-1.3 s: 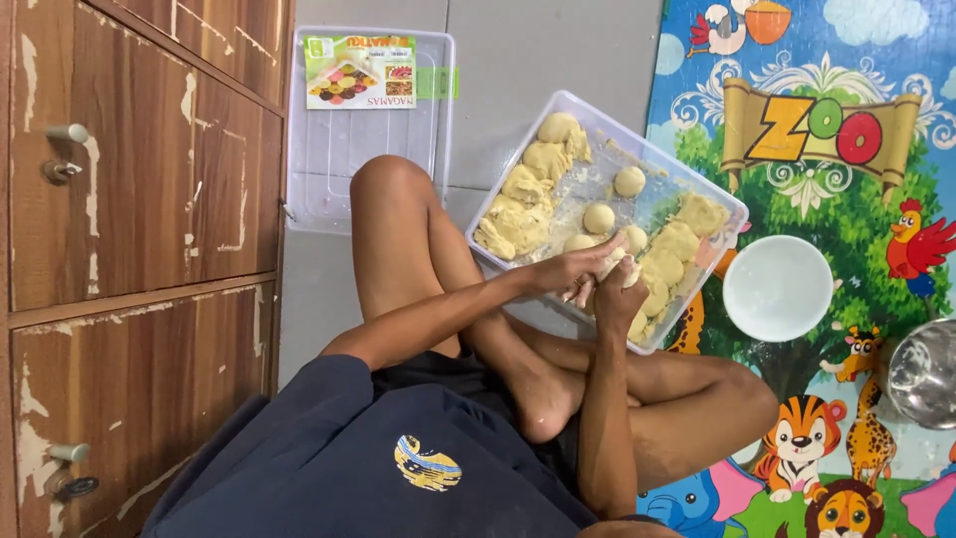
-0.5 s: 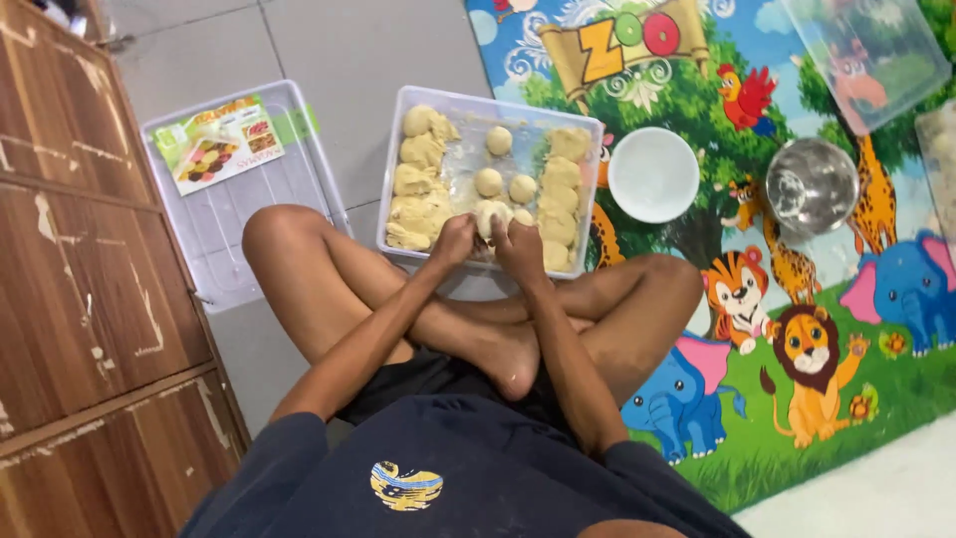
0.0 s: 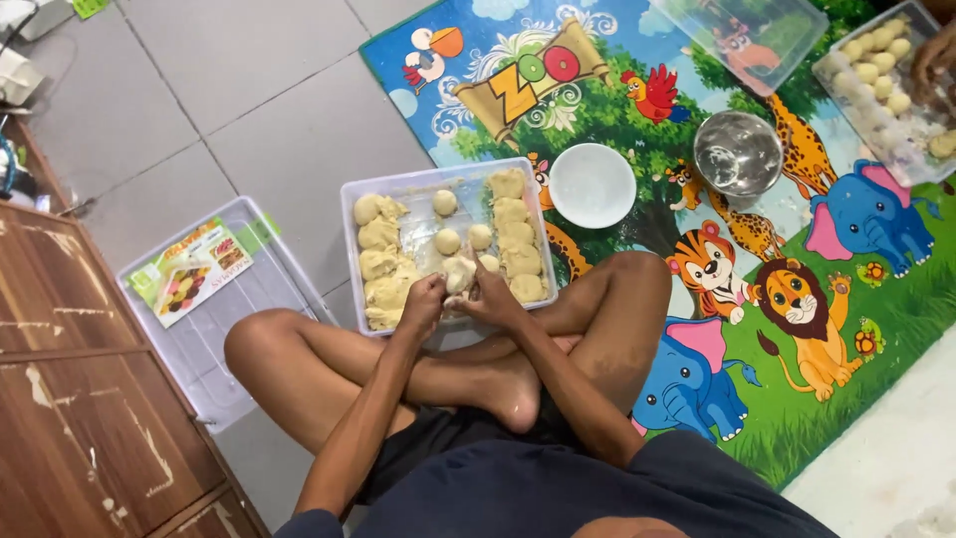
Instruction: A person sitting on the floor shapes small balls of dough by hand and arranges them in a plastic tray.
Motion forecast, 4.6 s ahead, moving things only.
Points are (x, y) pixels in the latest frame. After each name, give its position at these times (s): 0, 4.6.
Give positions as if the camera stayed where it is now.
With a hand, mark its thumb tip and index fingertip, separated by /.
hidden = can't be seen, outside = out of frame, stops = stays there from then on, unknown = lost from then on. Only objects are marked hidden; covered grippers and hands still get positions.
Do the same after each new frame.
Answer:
pale yellow piece of dough: (459, 275) (454, 308)
left hand: (445, 272)/(453, 282) (450, 318)/(460, 304)

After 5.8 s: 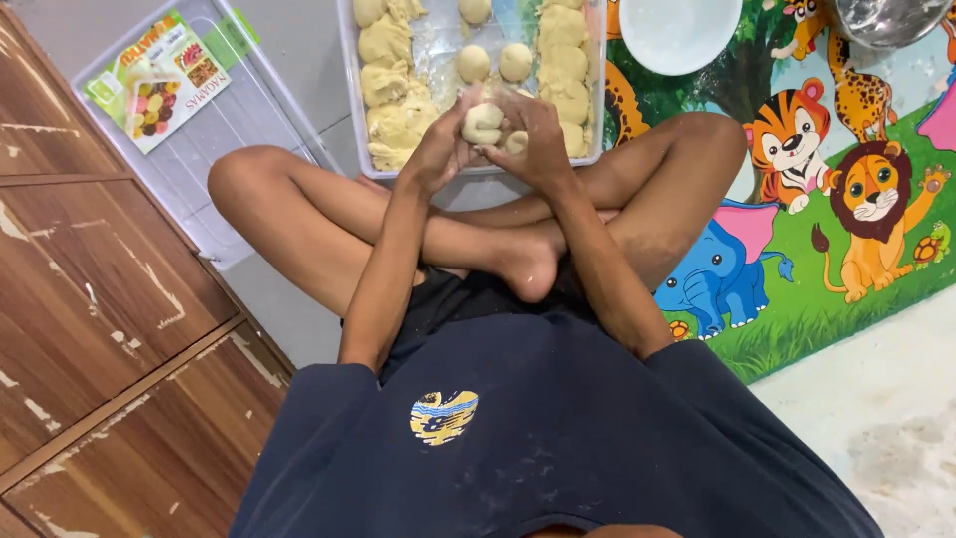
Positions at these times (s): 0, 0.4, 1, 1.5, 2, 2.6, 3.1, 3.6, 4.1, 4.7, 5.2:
pale yellow piece of dough: (482, 123) (489, 112) (496, 97) (511, 104) (502, 114) (487, 124) (494, 115) (500, 105) (488, 135) (499, 123) (484, 121)
left hand: (463, 95)/(491, 89) (497, 126)/(497, 97) (489, 119)/(473, 74) (488, 158)/(497, 81) (501, 126)/(504, 106) (437, 96)/(493, 104) (492, 121)/(505, 116) (487, 110)/(501, 106) (453, 96)/(502, 114) (490, 125)/(503, 115) (433, 87)/(485, 94)
right hand: (484, 149)/(497, 97) (499, 131)/(502, 102) (520, 103)/(517, 128) (510, 118)/(529, 88) (497, 121)/(496, 117) (530, 107)/(486, 116) (487, 128)/(488, 116) (497, 116)/(496, 126) (499, 118)/(483, 123) (492, 130)/(495, 140) (505, 124)/(489, 104)

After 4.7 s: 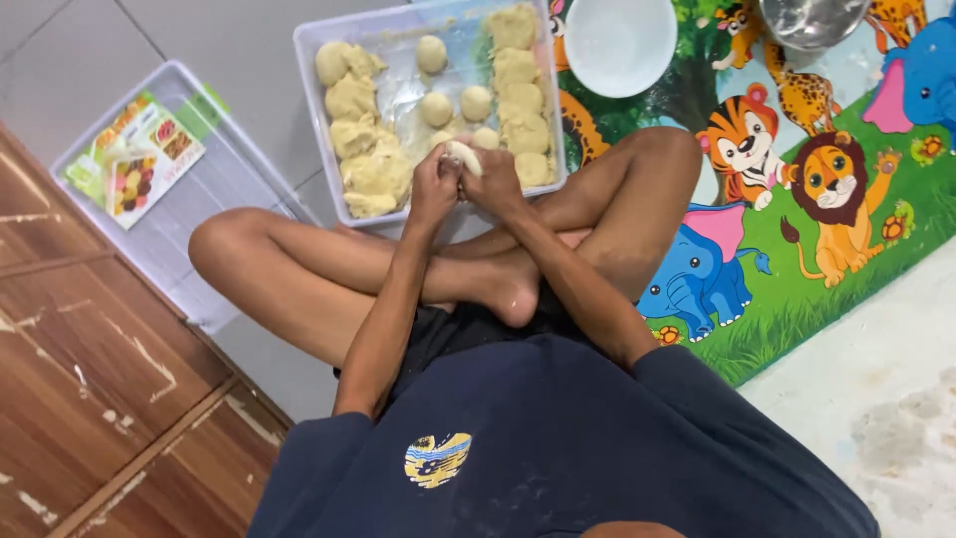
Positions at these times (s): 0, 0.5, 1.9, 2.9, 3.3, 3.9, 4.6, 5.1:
pale yellow piece of dough: (463, 157) (449, 157) (462, 147) (461, 162) (459, 154) (458, 151) (441, 161) (476, 150)
left hand: (456, 160)/(467, 149) (398, 132)/(448, 132) (438, 156)/(457, 147) (448, 157)/(465, 162) (437, 147)/(460, 142) (450, 163)/(451, 137) (427, 156)/(445, 149) (463, 178)/(461, 143)
right hand: (457, 165)/(462, 174) (469, 158)/(452, 140) (449, 151)/(455, 161) (455, 175)/(456, 178) (452, 170)/(449, 166) (466, 156)/(462, 128) (447, 180)/(451, 153) (473, 156)/(473, 168)

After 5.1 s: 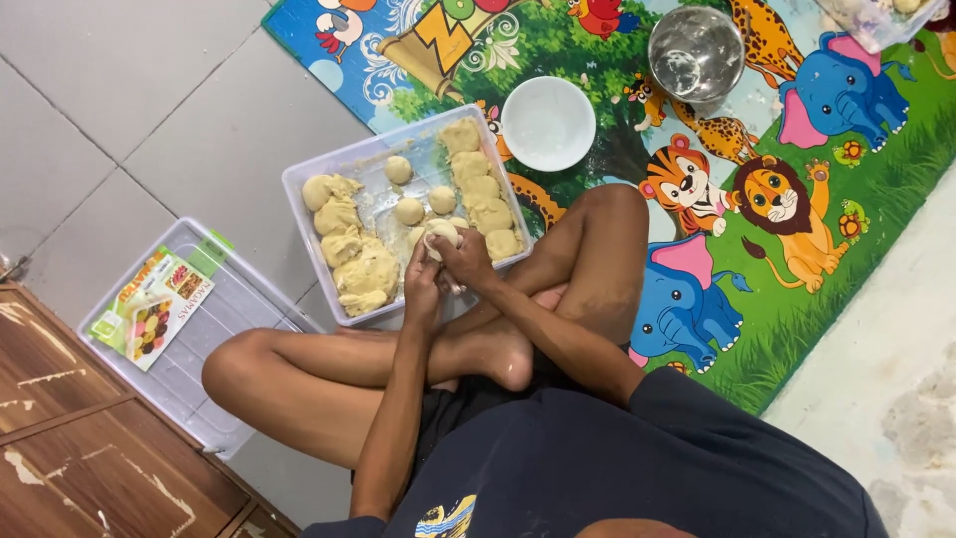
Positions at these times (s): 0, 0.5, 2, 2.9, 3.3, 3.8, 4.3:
pale yellow piece of dough: (439, 236) (441, 238) (403, 275) (462, 284) (466, 258) (427, 263) (394, 260)
left hand: (437, 261)/(429, 233) (432, 255)/(429, 226) (365, 243)/(352, 205) (454, 302)/(404, 247) (471, 281)/(440, 242) (433, 262)/(441, 250) (325, 236)/(325, 198)
right hand: (432, 242)/(436, 252) (439, 241)/(427, 236) (411, 286)/(421, 212) (470, 249)/(448, 187) (481, 202)/(478, 158) (420, 246)/(400, 222) (415, 292)/(393, 255)

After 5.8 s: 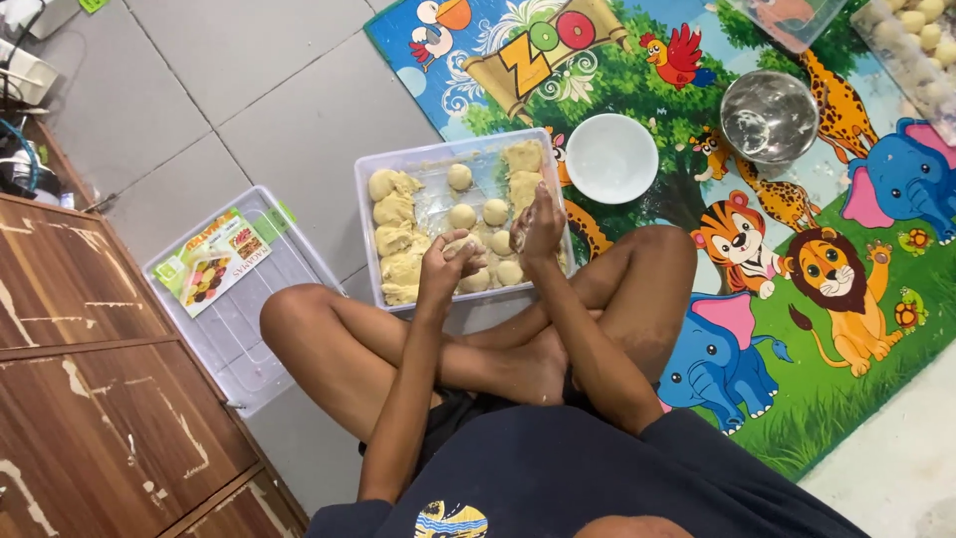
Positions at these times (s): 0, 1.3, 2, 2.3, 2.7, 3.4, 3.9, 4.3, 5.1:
pale yellow piece of dough: (462, 248) (462, 232) (436, 247) (448, 250) (456, 247) (450, 256) (448, 256) (469, 256) (460, 251)
left hand: (470, 247)/(462, 232) (475, 232)/(462, 215) (423, 237)/(437, 229) (434, 238)/(451, 232) (453, 237)/(456, 230) (422, 236)/(459, 240) (427, 234)/(454, 246) (458, 239)/(467, 241) (458, 248)/(433, 224)
right hand: (548, 184)/(532, 224) (550, 213)/(488, 206) (471, 253)/(476, 248) (483, 228)/(484, 252) (481, 243)/(483, 239) (472, 236)/(469, 250) (472, 242)/(475, 248) (471, 248)/(479, 239) (450, 277)/(456, 237)

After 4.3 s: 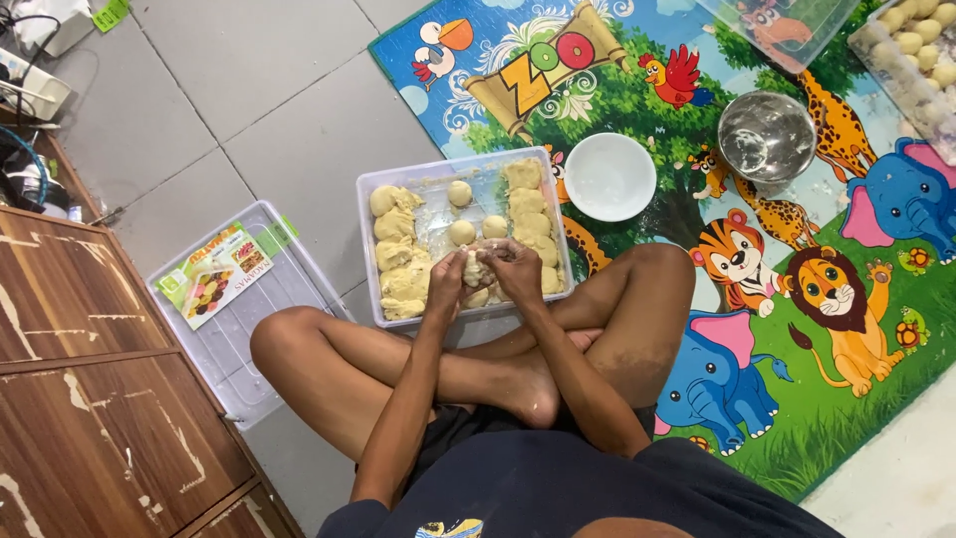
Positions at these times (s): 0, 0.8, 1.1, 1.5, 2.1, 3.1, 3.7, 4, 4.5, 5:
pale yellow piece of dough: (475, 266) (466, 261) (476, 256) (474, 260) (449, 265) (478, 257) (477, 266) (486, 265) (497, 265) (463, 264)
left hand: (464, 248)/(473, 251) (464, 257)/(440, 234) (463, 246)/(491, 273) (468, 248)/(481, 265) (455, 250)/(460, 262) (463, 250)/(477, 267) (474, 258)/(482, 257) (473, 263)/(488, 252) (504, 272)/(505, 265) (460, 265)/(467, 251)
right hand: (477, 258)/(485, 249) (456, 286)/(463, 246) (466, 264)/(475, 258) (468, 273)/(506, 211) (456, 291)/(475, 223) (463, 268)/(475, 230) (467, 279)/(468, 246) (491, 241)/(484, 245) (503, 235)/(500, 252) (468, 269)/(461, 238)

